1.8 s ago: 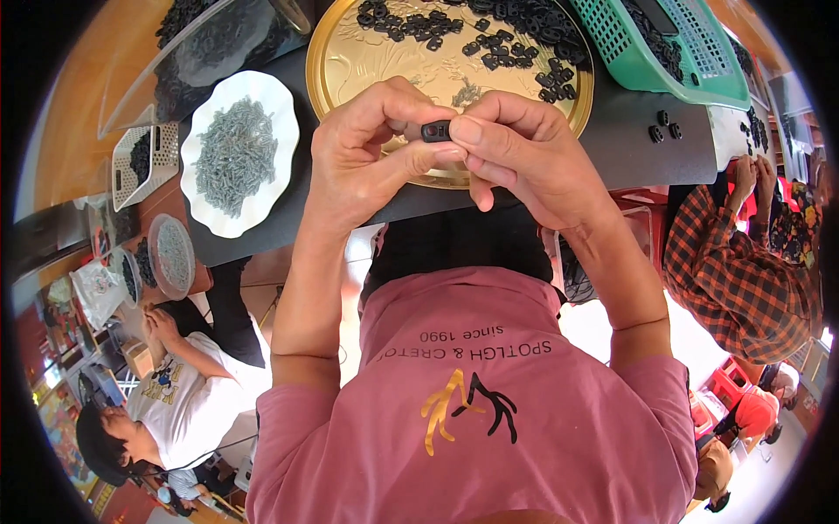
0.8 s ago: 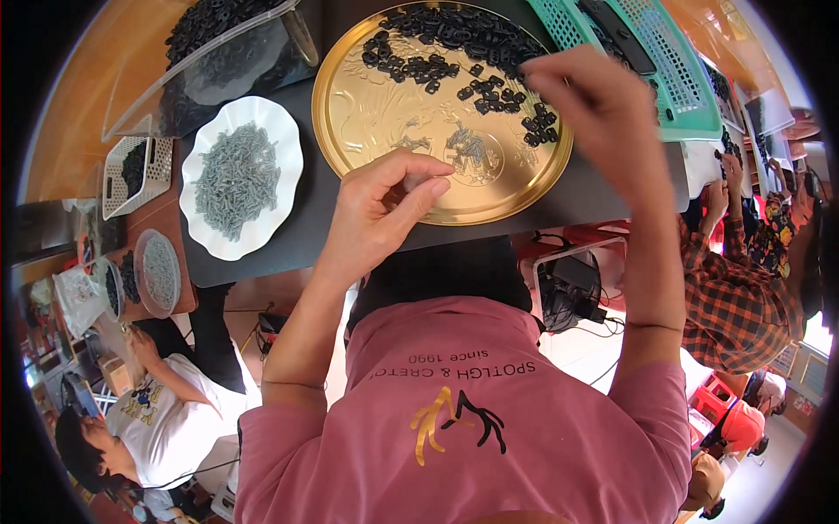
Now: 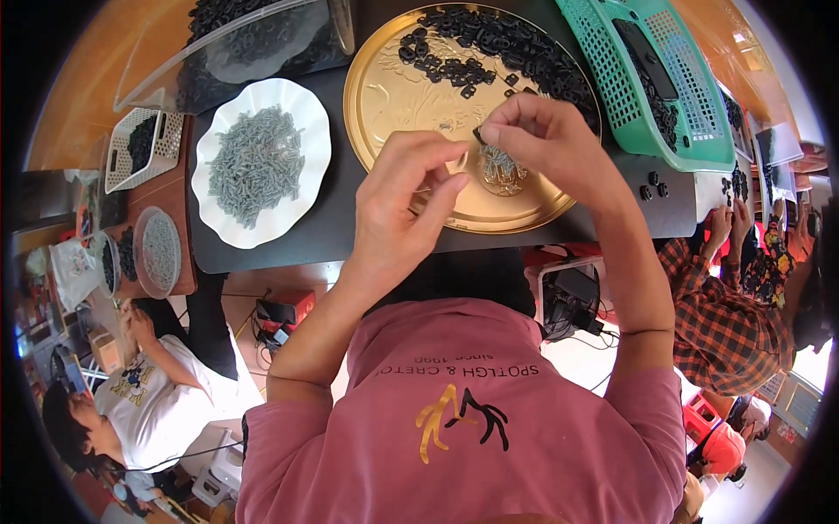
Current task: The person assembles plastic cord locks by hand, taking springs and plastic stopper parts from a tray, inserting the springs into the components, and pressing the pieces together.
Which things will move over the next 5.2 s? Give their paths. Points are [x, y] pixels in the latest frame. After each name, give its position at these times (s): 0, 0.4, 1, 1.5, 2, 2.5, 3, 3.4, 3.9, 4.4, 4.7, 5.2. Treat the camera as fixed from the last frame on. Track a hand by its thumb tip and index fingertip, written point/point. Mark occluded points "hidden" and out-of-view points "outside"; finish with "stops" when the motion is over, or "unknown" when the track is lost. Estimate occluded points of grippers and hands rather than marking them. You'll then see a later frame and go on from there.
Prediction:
black cord lock plunger: [480, 135] [473, 208] [417, 219] [428, 211] [437, 180] hidden hidden hidden hidden hidden hidden [466, 146]
small metal spring: hidden hidden hidden hidden [476, 117] [477, 140] [476, 140] [475, 139] [479, 143] [477, 138] [481, 143] [489, 150]
left hand: [465, 181]/[466, 158] [464, 220]/[459, 205] [414, 232]/[409, 215] [420, 219]/[417, 206] [431, 187]/[429, 168] [462, 144]/[468, 127] [466, 154]/[463, 147] [465, 156]/[460, 150] [468, 155]/[468, 144] [469, 147]/[469, 143] [464, 156]/[473, 152] [461, 154]/[464, 128]
right hand: [488, 130]/[488, 134] [488, 204]/[482, 212] [520, 127]/[525, 121] [491, 127]/[499, 119] [489, 122]/[486, 116] [499, 141]/[485, 111] [495, 151]/[485, 106] [491, 153]/[486, 101] [493, 156]/[483, 104] [491, 156]/[488, 136] [495, 160]/[491, 147] [507, 149]/[499, 137]

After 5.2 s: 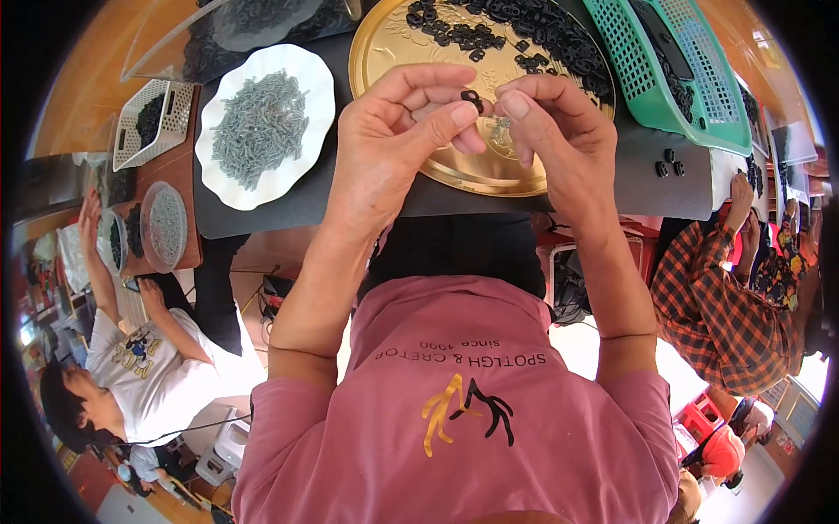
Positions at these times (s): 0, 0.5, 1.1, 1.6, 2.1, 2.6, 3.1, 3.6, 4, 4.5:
black cord lock plunger: [471, 100] [491, 105] [488, 103] [483, 102] [479, 100] [480, 100] [489, 110] [483, 125] [495, 118] [485, 124]
left hand: [465, 107]/[469, 82] [472, 106]/[481, 99] [472, 107]/[481, 97] unknown
right hand: [513, 102]/[505, 93] [513, 98]/[504, 93] [510, 101]/[506, 93] [509, 101]/[506, 92] [496, 104]/[492, 100] [514, 102]/[516, 95] [510, 113]/[517, 104] [505, 136]/[507, 125] [514, 125]/[516, 117] [507, 128]/[511, 120]

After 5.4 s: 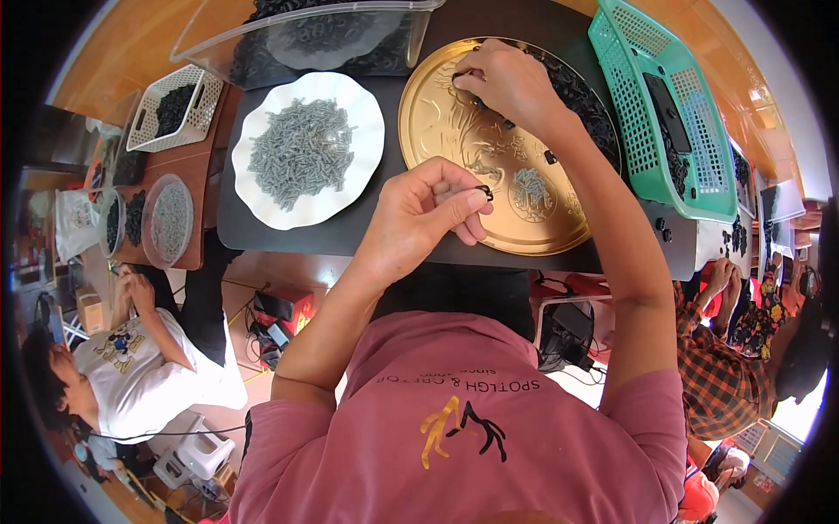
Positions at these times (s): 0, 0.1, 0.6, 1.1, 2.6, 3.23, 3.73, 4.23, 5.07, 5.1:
black cord lock plunger: [484, 193] [481, 192] [466, 156] [514, 167] [523, 181] [523, 183] [509, 168] [508, 176] [504, 172] [501, 170]
black oval cord lock housing: hidden hidden [484, 98] [536, 128] [542, 166] [549, 161] [510, 172] [513, 193] stops
left hand: [478, 196]/[477, 193] [476, 194]/[475, 192] [464, 164]/[464, 153] [508, 177]/[511, 160] [521, 186]/[518, 178] [521, 186]/[518, 182] [507, 177]/[504, 168] [503, 176]/[504, 173] stops
right hand: [470, 78]/[472, 69] [467, 83]/[469, 74] [495, 99]/[494, 94] [551, 145]/[548, 127] [554, 179]/[556, 158] [561, 173]/[563, 152] [524, 176]/[524, 165] [538, 179]/[538, 169] [518, 180]/[516, 176] [519, 176]/[516, 174]

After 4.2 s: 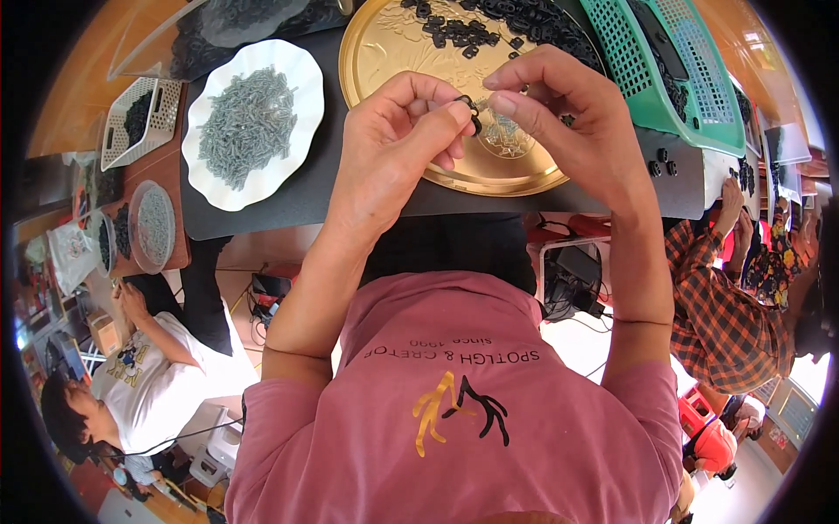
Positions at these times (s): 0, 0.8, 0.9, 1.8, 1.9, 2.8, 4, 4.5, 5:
black cord lock plunger: [465, 103] [461, 101] [457, 100] [426, 107] [441, 111] [475, 112] [476, 114] [477, 105] [486, 119]
black oval cord lock housing: [475, 123] [474, 123] [472, 123] [470, 107] [488, 88] [511, 93] [496, 102] stops
left hand: [458, 105]/[461, 102] [467, 110]/[466, 109] [461, 107]/[461, 106] [424, 114]/[426, 105] [438, 119]/[439, 107] [467, 115]/[467, 109] [470, 118]/[471, 112] [473, 113]/[476, 109] [489, 132]/[485, 93]
right hand: [504, 103]/[503, 92] [480, 107]/[479, 104] [480, 103]/[478, 102] [484, 116]/[488, 113] [499, 94]/[494, 104] [531, 103]/[526, 85] [514, 112]/[510, 90] [506, 113]/[504, 95] [514, 109]/[509, 92]

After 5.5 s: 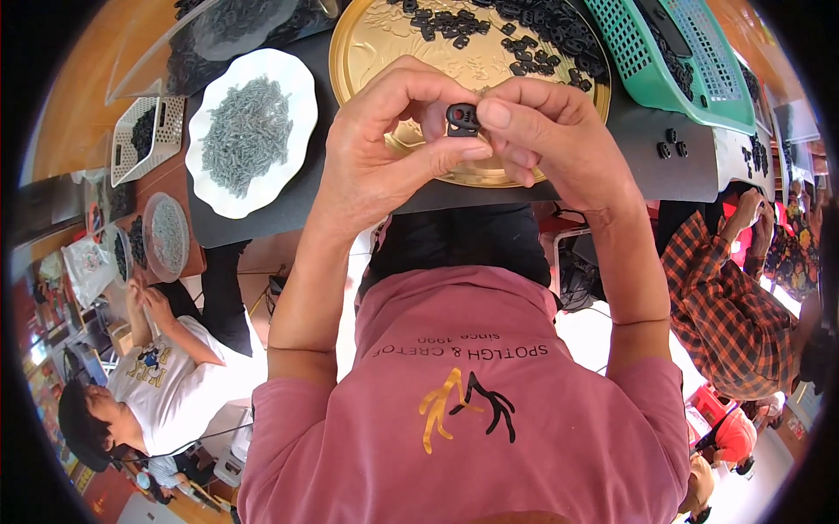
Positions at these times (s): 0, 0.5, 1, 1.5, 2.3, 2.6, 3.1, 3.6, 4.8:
black oval cord lock housing: [463, 117] [453, 133] hidden hidden hidden hidden hidden hidden hidden
black cord lock plunger: hidden hidden hidden hidden [489, 44] [473, 142] [429, 171] [409, 159] [464, 122]
left hand: [478, 150]/[469, 105] [466, 154]/[458, 119] [464, 153]/[463, 108] [454, 146]/[453, 133] [450, 136]/[450, 126] [450, 152]/[452, 127] [423, 179]/[424, 160] [401, 166]/[404, 151] [455, 130]/[456, 117]
right hand: [488, 107]/[476, 121] [476, 124]/[471, 143] [671, 54]/[667, 41] [544, 35]/[540, 23] [502, 49]/[507, 50] [493, 142]/[487, 136] [483, 152]/[484, 147] [489, 110]/[495, 104] [493, 110]/[485, 103]

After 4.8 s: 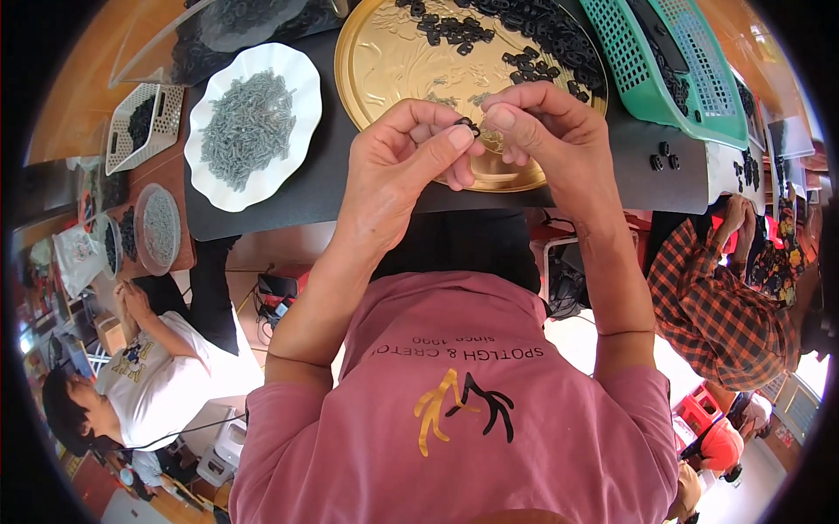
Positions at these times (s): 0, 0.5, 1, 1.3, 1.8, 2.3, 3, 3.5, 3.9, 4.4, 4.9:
black cord lock plunger: [468, 127] [465, 130] [466, 125] [482, 130] [475, 111] [472, 110] [482, 113] [455, 98] [425, 83] [425, 86] [420, 81]
small metal spring: [484, 123] [474, 128] [474, 126] [492, 124] [481, 112] [480, 103] hidden hidden hidden hidden hidden
left hand: [460, 134]/[460, 122] [457, 138]/[458, 125] [462, 134]/[461, 126] [471, 133]/[473, 126] [469, 115]/[472, 112] [464, 109]/[466, 110] [477, 114]/[477, 114] [456, 101]/[456, 103] [419, 89]/[421, 89] [418, 90]/[421, 87] [413, 87]/[418, 81]
right hand: [498, 117]/[489, 109] [489, 125]/[483, 122] [491, 128]/[486, 127] [500, 126]/[503, 122] [489, 114]/[491, 109] [500, 110]/[504, 93] [499, 117]/[505, 106] [468, 102]/[473, 97] [441, 80]/[446, 80] [418, 10]/[437, 6] [433, 2]/outside

